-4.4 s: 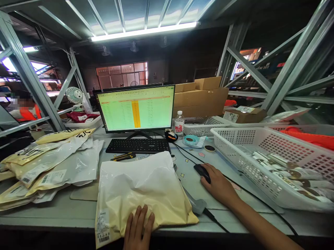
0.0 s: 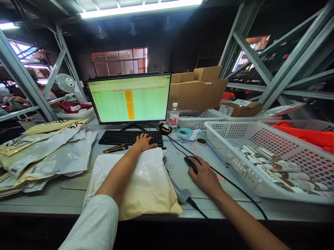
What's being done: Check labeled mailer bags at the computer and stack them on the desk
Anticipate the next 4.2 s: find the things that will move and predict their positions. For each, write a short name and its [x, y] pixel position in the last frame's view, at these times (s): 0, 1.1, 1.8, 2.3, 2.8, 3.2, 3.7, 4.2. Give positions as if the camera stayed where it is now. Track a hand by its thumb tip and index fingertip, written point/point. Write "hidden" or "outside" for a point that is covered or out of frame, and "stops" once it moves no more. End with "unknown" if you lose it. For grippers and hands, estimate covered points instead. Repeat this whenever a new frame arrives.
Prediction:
large white and yellow mailer bag: [140, 186] outside hidden hidden hidden hidden hidden hidden
flat white mailer bag with a yellow edge: [44, 147] [44, 147] [44, 147] [44, 147] [48, 143] [90, 155] [113, 179] [125, 177]
left hand: [157, 144]/[153, 138] [68, 217]/[66, 216] unknown

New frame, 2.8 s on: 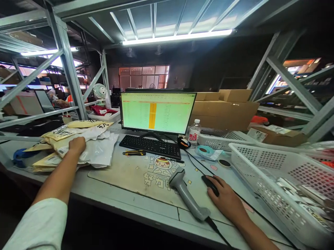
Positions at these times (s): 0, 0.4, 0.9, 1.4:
flat white mailer bag with a yellow edge: [83, 137] [120, 153] [133, 179] [142, 181]
left hand: [85, 140]/[84, 142] [101, 164]/[101, 164] [139, 231]/[143, 219] outside/[184, 240]
right hand: [209, 185]/[206, 177] [209, 186]/[206, 177] [205, 186]/[205, 177] [201, 185]/[205, 178]

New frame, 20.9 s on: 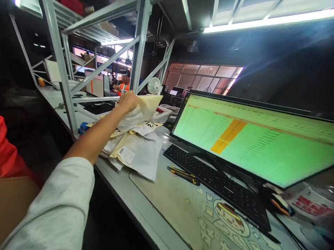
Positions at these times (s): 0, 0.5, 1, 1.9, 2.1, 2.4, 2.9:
small yellow and white mailer bag: [140, 111] [171, 209] outside [191, 234] stops
left hand: [137, 100]/[136, 100] outside/[155, 223] outside outside outside outside outside

